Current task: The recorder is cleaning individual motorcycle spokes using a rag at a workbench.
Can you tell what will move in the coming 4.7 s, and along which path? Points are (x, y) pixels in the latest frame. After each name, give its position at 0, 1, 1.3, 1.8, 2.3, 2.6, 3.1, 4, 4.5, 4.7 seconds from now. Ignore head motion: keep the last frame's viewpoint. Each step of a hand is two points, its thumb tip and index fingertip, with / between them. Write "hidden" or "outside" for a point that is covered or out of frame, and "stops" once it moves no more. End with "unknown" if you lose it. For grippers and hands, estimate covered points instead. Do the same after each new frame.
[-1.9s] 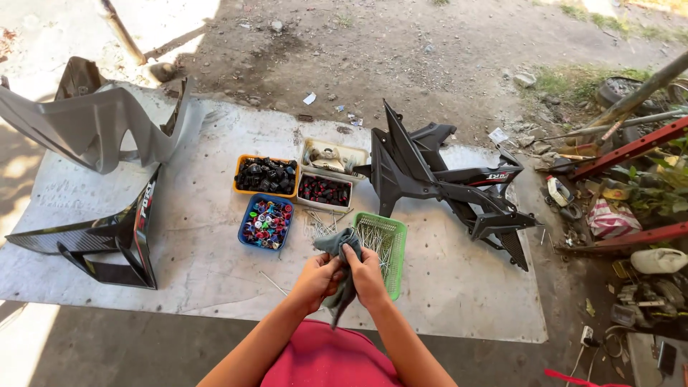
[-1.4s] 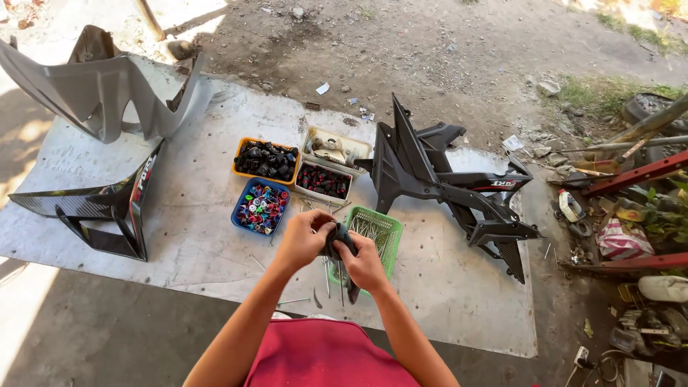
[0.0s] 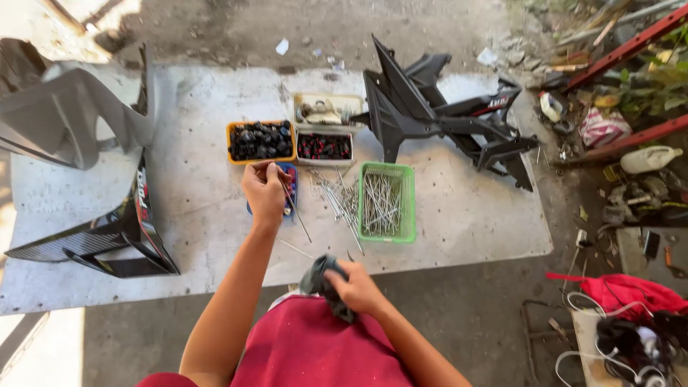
blue-grey rag: (325, 282) (381, 214) (379, 214) (368, 204) (335, 204) (343, 189) (384, 195) (389, 199) (361, 192) (381, 162)
small bunch of metal spokes: hidden hidden (314, 192) (311, 189) (330, 195) (343, 194) (384, 207) (391, 198) (367, 166) (377, 191)
left hand: (271, 166)/(272, 165) (319, 201)/(312, 204) (319, 204)/(313, 205) (312, 210)/(308, 206) (326, 203)/(328, 205) (331, 216)/(336, 219) (366, 230)/(366, 248) (390, 218)/(397, 233) (357, 211)/(360, 229) (363, 229)/(361, 248)
right hand: (323, 274)/(325, 284) (370, 209)/(384, 213) (367, 211)/(382, 213) (356, 204)/(368, 204) (334, 201)/(333, 209) (353, 179)/(350, 189) (401, 181)/(395, 192) (394, 183)/(393, 194) (365, 187)/(356, 191) (397, 152)/(386, 159)

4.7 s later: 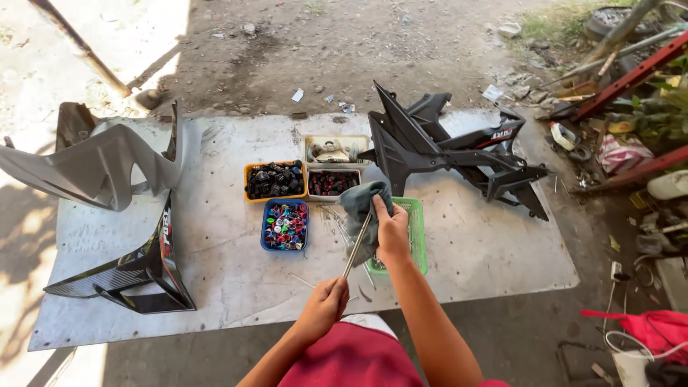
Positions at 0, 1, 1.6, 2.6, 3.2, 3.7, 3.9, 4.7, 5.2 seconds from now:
blue-grey rag: (362, 211) (381, 244) (385, 256) (344, 287) (371, 235) (384, 237) (394, 226) (364, 261) (358, 259)
small bunch of metal spokes: (358, 241) (386, 230) (366, 220) (340, 268) (380, 215) (385, 246) (393, 237) hidden hidden
left hand: (345, 280)/(341, 302) (359, 224)/(347, 227) (375, 220)/(386, 224) (336, 231)/(347, 238) (368, 255)/(368, 266) (385, 256)/(389, 280) (387, 264)/(388, 286) (343, 251)/(335, 252) (344, 244)/(336, 241)
right hand: (377, 201)/(368, 207) (383, 233)/(387, 250) (380, 235)/(383, 247) (341, 263)/(340, 274) (379, 216)/(376, 229) (381, 224)/(385, 238) (396, 192)/(398, 201) (367, 255)/(366, 265) (361, 254)/(360, 264)

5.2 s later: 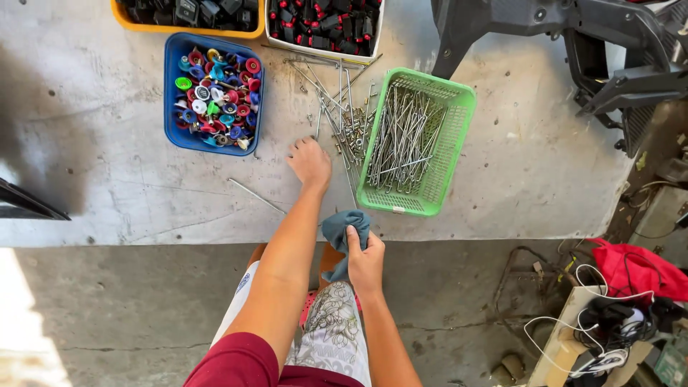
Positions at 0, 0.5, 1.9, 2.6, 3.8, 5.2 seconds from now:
blue-grey rag: (343, 234) (353, 236) (599, 383) outside outside outside
small bunch of metal spokes: hidden (324, 148) outside outside outside outside
left hand: (322, 152)/(310, 146) (317, 168)/(322, 161) outside outside outside outside
right hand: (350, 224)/(346, 247) (358, 233)/(351, 253) (678, 357)/(628, 384) outside outside outside

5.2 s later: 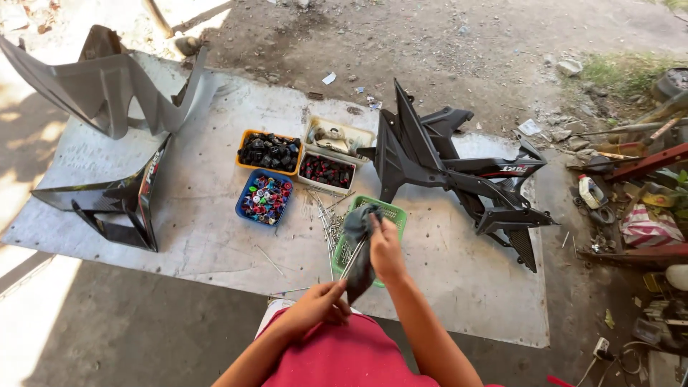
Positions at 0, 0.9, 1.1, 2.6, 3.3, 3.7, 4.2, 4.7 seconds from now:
blue-grey rag: (360, 239) (300, 247) (284, 261) (373, 278) (328, 288) (332, 284) (364, 266) (353, 267)
small bunch of metal spokes: (354, 255) (312, 210) (299, 207) (362, 237) (330, 218) (341, 234) (367, 241) hidden
left hand: (340, 282)/(347, 301) (289, 212)/(298, 217) (296, 215)/(302, 225) (363, 230)/(371, 235) (329, 213)/(338, 215) (307, 240)/(306, 245) (313, 239)/(311, 241) (329, 226)/(319, 226)
right hand: (368, 216)/(353, 223) (303, 230)/(293, 244) (290, 238)/(276, 252) (364, 261)/(365, 277) (325, 267)/(322, 277) (339, 259)/(336, 266) (365, 259)/(366, 268) (351, 266)/(354, 270)

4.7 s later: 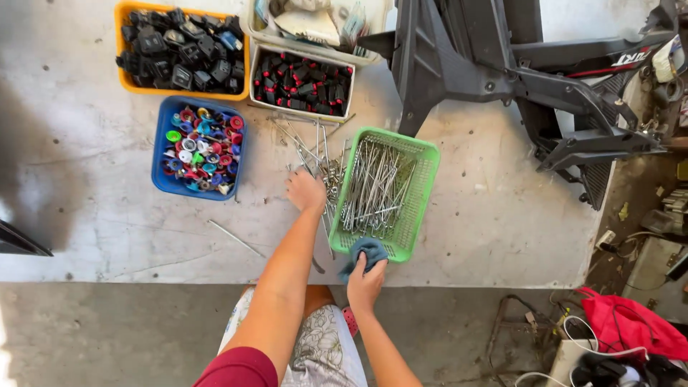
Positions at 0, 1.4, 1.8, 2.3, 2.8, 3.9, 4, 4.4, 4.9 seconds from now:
blue-grey rag: (367, 255) outside outside outside outside outside outside outside outside
bunch of metal spokes: (304, 161) outside outside outside outside outside outside outside outside
left hand: (319, 176)/(303, 176) outside outside outside outside outside outside outside outside
right hand: (364, 255)/(368, 259) outside outside outside outside outside outside outside outside

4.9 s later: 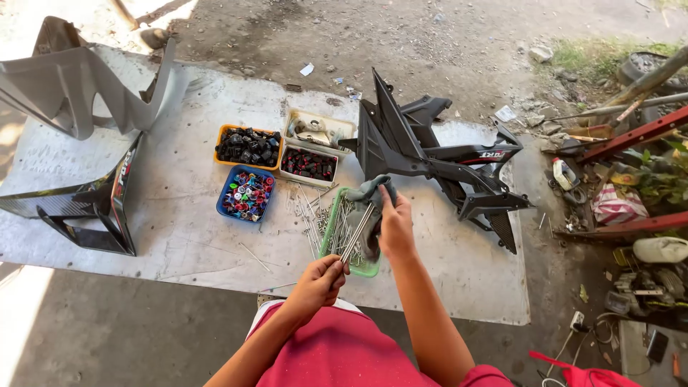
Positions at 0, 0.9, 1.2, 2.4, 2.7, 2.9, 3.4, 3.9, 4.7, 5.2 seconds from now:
blue-grey rag: (371, 204) (277, 245) (290, 232) (322, 227) (353, 238) (348, 233) (335, 226) (298, 218) (248, 269) (288, 279)
bunch of metal spokes: (357, 232) (274, 256) (283, 246) (321, 233) (348, 251) (345, 236) (329, 241) (287, 231) (266, 235) (300, 225)
left hand: (340, 265)/(345, 273) (272, 258)/(273, 270) (258, 266)/(259, 284) (303, 251)/(308, 268) (330, 266)/(336, 283) (328, 261)/(335, 276) (316, 261)/(323, 277) (271, 253)/(276, 267) (277, 212)/(282, 225) (308, 205)/(316, 214)
right hand: (382, 190)/(371, 191) (284, 237)/(277, 244) (317, 211)/(305, 223) (323, 217)/(318, 232) (369, 206)/(361, 217) (348, 223)/(344, 240) (335, 217)/(331, 234) (302, 201)/(295, 216) (260, 248)/(256, 263) (286, 258)/(280, 277)

